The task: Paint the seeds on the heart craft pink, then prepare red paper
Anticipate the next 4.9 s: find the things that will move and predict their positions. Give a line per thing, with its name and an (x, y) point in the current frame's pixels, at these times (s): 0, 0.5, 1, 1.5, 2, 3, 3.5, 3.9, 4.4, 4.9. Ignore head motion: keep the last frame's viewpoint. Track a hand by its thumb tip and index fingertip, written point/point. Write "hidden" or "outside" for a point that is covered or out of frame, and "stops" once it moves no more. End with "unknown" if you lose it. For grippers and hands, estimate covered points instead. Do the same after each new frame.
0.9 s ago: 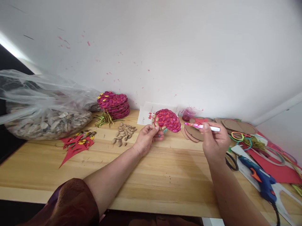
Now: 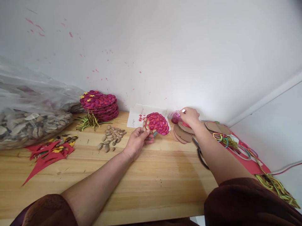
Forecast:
pink seed-covered heart craft: (157, 124) (156, 124) (157, 123) (160, 126) (161, 126) (163, 127) (162, 127) (161, 127) stops
white-handled paintbrush: (182, 112) (181, 111) (187, 111) (174, 132) (170, 138) (170, 139) (172, 138) (172, 138) stops
left hand: (153, 129)/(147, 133) (152, 128)/(147, 132) (152, 127)/(146, 133) (154, 130)/(148, 136) (157, 133)/(149, 138) (158, 134)/(151, 139) (158, 134)/(150, 139) (156, 133)/(149, 138) (155, 131)/(149, 138) (154, 130)/(149, 138)
right hand: (180, 112)/(180, 114) (180, 110)/(181, 113) (188, 108)/(188, 110) (174, 131)/(174, 131) (171, 138)/(170, 136) (171, 139)/(170, 138) (173, 137)/(172, 137) (173, 138)/(172, 137) (173, 138)/(172, 137) (171, 140)/(170, 139)

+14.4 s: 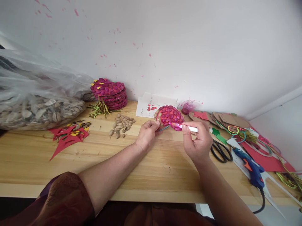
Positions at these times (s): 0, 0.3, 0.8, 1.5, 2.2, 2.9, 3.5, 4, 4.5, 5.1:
white-handled paintbrush: (183, 127) (183, 126) (182, 127) (183, 127) (183, 127) (203, 111) (191, 102) (193, 100) (206, 100) (182, 124)
right hand: (184, 127)/(183, 126) (184, 127)/(184, 126) (183, 128)/(183, 126) (184, 127)/(184, 126) (184, 127)/(183, 126) (203, 109)/(204, 109) (188, 102)/(191, 105) (192, 100)/(192, 102) (207, 97)/(206, 98) (183, 124)/(182, 122)

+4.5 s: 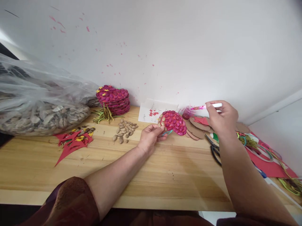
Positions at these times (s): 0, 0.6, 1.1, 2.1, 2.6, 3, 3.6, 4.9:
white-handled paintbrush: (206, 107) (184, 130) (184, 130) (183, 131) (182, 132) (181, 132) (180, 134) (177, 136)
right hand: (207, 104)/(206, 105) (185, 130)/(184, 128) (185, 130)/(183, 128) (184, 130)/(183, 129) (183, 132)/(182, 131) (183, 132)/(182, 131) (181, 133)/(180, 133) (177, 135)/(176, 136)

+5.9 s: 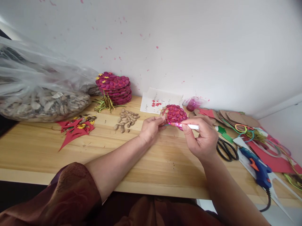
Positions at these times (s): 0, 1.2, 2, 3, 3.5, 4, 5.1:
white-handled paintbrush: (183, 126) (183, 125) (186, 123) (185, 123) (183, 124) (188, 122) (186, 123)
left hand: (168, 116)/(162, 121) (169, 116)/(163, 122) (170, 117)/(163, 122) (171, 117)/(163, 123) (172, 118)/(163, 124) stops
right hand: (184, 125)/(183, 124) (185, 125)/(184, 124) (187, 123)/(186, 123) (186, 123)/(186, 122) (185, 123)/(184, 123) (188, 122)/(188, 121) (189, 122)/(187, 123)

